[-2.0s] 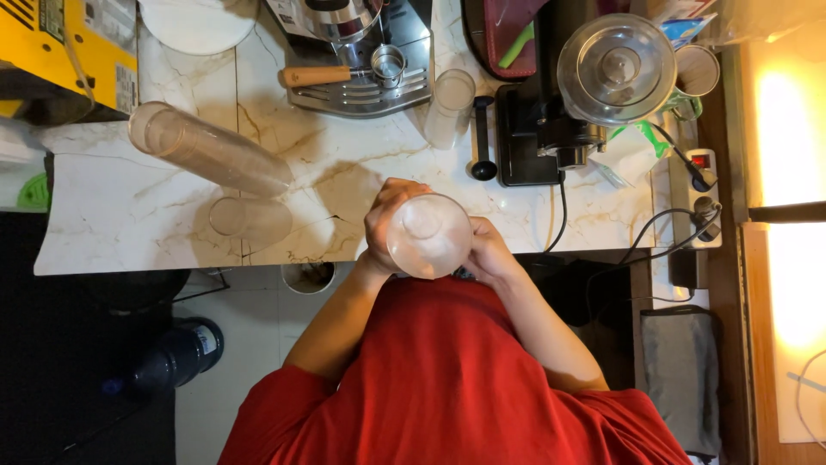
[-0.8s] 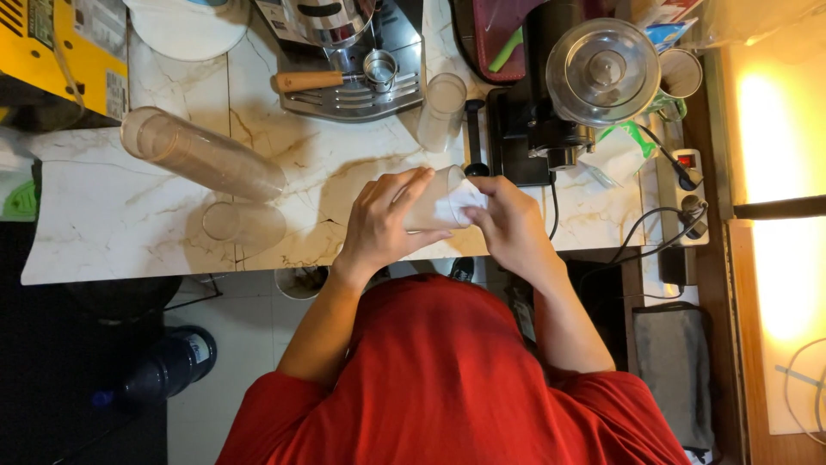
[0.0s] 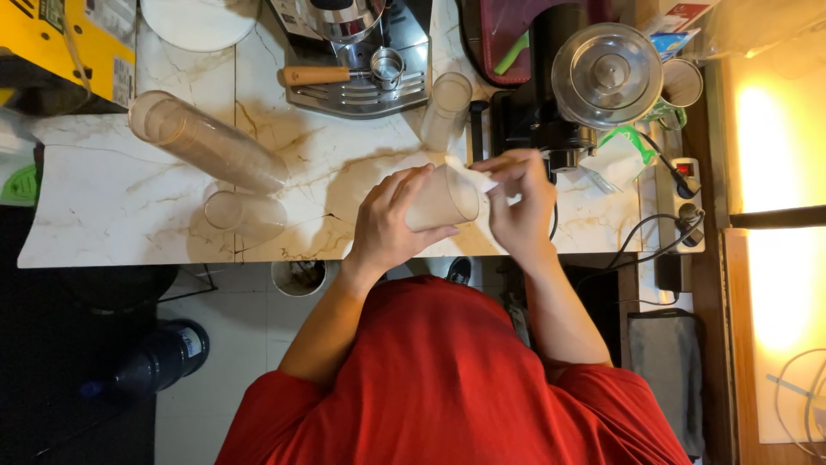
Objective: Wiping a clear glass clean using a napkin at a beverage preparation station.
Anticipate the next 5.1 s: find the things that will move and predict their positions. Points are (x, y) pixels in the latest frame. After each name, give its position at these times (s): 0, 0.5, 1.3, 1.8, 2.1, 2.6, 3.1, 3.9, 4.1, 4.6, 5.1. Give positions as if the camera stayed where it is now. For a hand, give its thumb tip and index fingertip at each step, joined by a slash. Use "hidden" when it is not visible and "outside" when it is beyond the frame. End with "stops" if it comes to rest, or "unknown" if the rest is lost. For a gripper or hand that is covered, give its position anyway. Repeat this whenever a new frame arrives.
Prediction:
white paper napkin: (475, 178) (447, 203) (435, 204) (446, 203) (441, 209) (441, 203) (437, 203) (436, 204) (438, 206) (449, 220) (441, 222)
left hand: (456, 226)/(430, 167) (453, 225)/(428, 166) (443, 221)/(423, 168) (444, 226)/(422, 170) (448, 228)/(428, 172) (452, 214)/(436, 166) (450, 213)/(438, 168) (451, 216)/(434, 169) (439, 233)/(434, 170) (458, 245)/(442, 178) (453, 256)/(442, 189)
right hand: (480, 169)/(492, 180) (466, 202)/(464, 191) (470, 191)/(457, 221) (480, 183)/(463, 190) (451, 196)/(443, 199) (456, 188)/(450, 204) (454, 183)/(459, 212) (451, 185)/(446, 217) (447, 185)/(446, 216) (465, 206)/(460, 231) (453, 203)/(453, 232)

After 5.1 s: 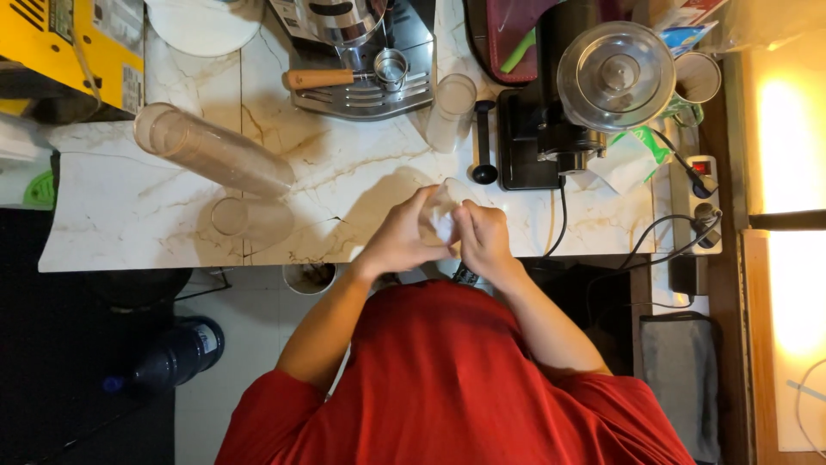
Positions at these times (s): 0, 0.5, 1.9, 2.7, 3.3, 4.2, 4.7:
clear plastic cup: (441, 213) (444, 207) (444, 220) (430, 235) (427, 237) (444, 223) (441, 238)
white paper napkin: (445, 225) (440, 219) (438, 239) (445, 242) (439, 242) (443, 248) (441, 264)
left hand: (457, 258)/(446, 191) (445, 243)/(438, 177) (453, 261)/(435, 191) (446, 286)/(451, 202) (436, 289)/(449, 206) (462, 264)/(441, 188) (449, 290)/(446, 202)
right hand: (457, 206)/(457, 235) (459, 198)/(448, 232) (435, 250)/(448, 254) (461, 243)/(459, 250) (447, 240)/(455, 251) (442, 260)/(454, 258) (447, 284)/(452, 275)

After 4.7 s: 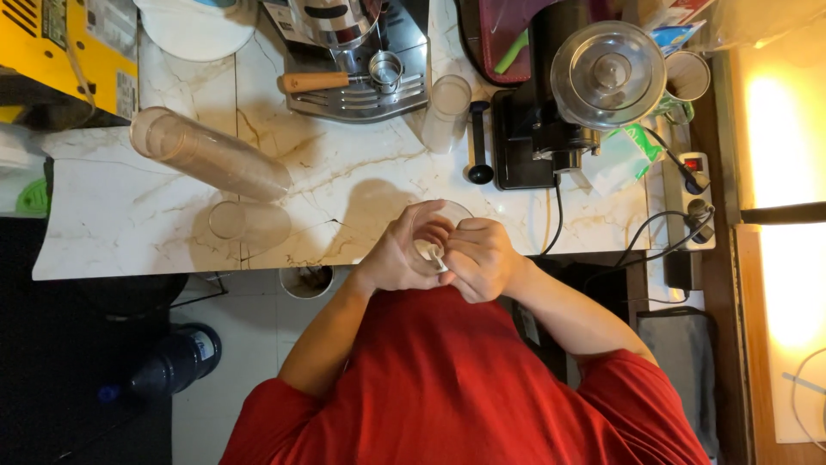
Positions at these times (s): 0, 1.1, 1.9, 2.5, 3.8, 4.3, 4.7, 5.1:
clear plastic cup: (438, 236) (437, 209) (426, 209) (421, 206) (438, 214) (430, 210) (427, 224) (426, 200)
white paper napkin: (439, 261) (434, 217) (433, 228) (421, 224) (422, 223) (433, 223) (441, 222) (440, 212)
left hand: (447, 288)/(441, 201) (453, 248)/(425, 168) (444, 256)/(417, 175) (437, 247)/(411, 171) (452, 258)/(425, 185) (437, 238)/(406, 183) (451, 263)/(438, 184) (450, 249)/(425, 170)
right hand: (445, 280)/(449, 272) (435, 228)/(447, 239) (442, 218)/(449, 235) (430, 212)/(437, 237) (419, 231)/(435, 243) (429, 228)/(437, 239) (451, 209)/(460, 227) (446, 201)/(455, 219)

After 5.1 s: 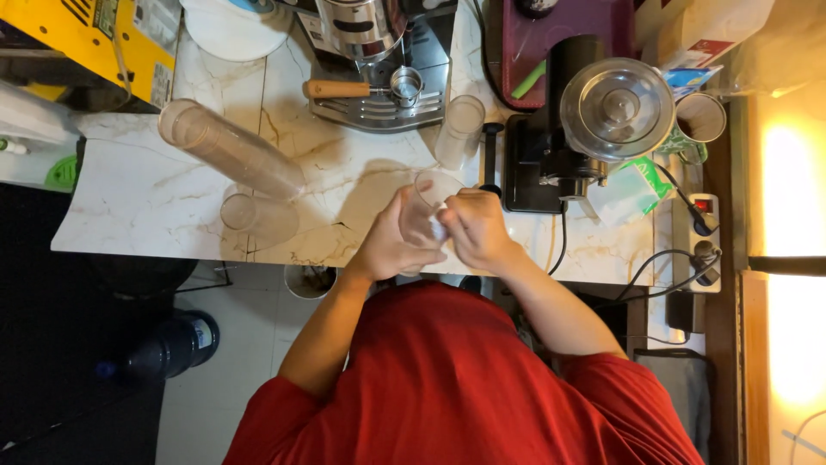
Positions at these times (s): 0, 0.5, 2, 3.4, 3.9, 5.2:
clear plastic cup: (427, 211) (435, 197) (413, 231) (430, 239) (418, 234) (426, 240)
white paper napkin: (439, 223) (436, 202) (437, 223) (451, 232) (441, 229) (449, 224)
left hand: (446, 260)/(429, 182) (446, 236)/(420, 168) (434, 270)/(418, 184) (430, 275)/(434, 176) (426, 275)/(436, 190) (419, 265)/(453, 217)
right hand: (444, 213)/(453, 232) (438, 204)/(449, 223) (445, 212)/(452, 231) (457, 230)/(462, 239) (449, 224)/(451, 233) (455, 202)/(462, 227)

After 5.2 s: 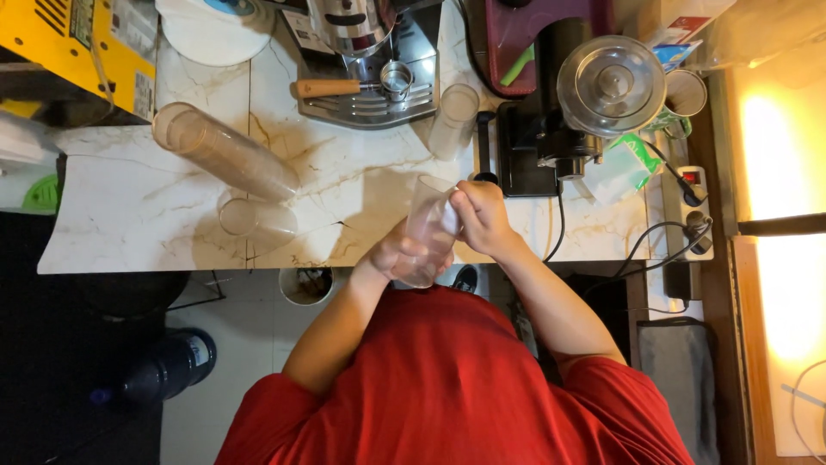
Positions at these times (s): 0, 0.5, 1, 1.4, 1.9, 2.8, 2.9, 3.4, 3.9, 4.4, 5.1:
clear plastic cup: (427, 231) (425, 245) (443, 203) (440, 217) (442, 245) (438, 230) (429, 250) (450, 216) (445, 228) (444, 248) (426, 288)
white paper napkin: (450, 213) (450, 232) (436, 202) (435, 222) (449, 258) (432, 249) (433, 268) (434, 225) (448, 249) (452, 265) (452, 300)
left hand: (423, 256)/(453, 207) (434, 266)/(446, 186) (454, 242)/(432, 175) (458, 268)/(432, 197) (449, 306)/(462, 223) (446, 268)/(444, 204) (433, 309)/(453, 226) (464, 275)/(443, 185) (460, 273)/(450, 195) (444, 307)/(471, 219) (390, 326)/(461, 302)
right hand: (455, 191)/(463, 216) (461, 214)/(465, 240) (430, 208)/(448, 223) (430, 228)/(446, 237) (453, 265)/(459, 268) (432, 265)/(445, 266) (436, 292)/(444, 286) (425, 237)/(447, 243) (447, 266)/(459, 261) (456, 284)/(461, 279) (474, 320)/(460, 315)

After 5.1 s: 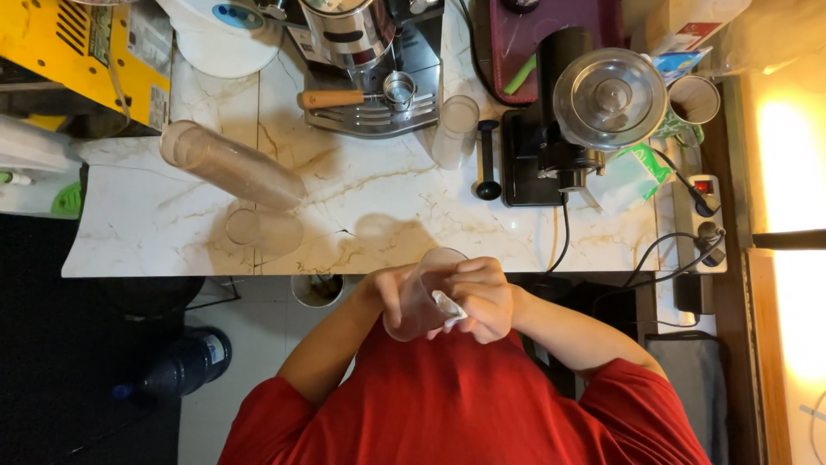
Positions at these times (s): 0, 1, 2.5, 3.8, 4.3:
clear plastic cup: (425, 294) (425, 190) (457, 110) (444, 120) (444, 120)
white paper napkin: (448, 307) hidden hidden (348, 232) (355, 228)
left hand: (388, 332)/(458, 310) (393, 187)/(432, 179) (343, 245)/(358, 243) (338, 228)/(333, 231) (345, 228)/(321, 203)
right hand: (468, 329)/(456, 323) (419, 257)/(448, 211) (442, 117)/(485, 76) (359, 238)/(363, 207) (373, 219)/(378, 199)

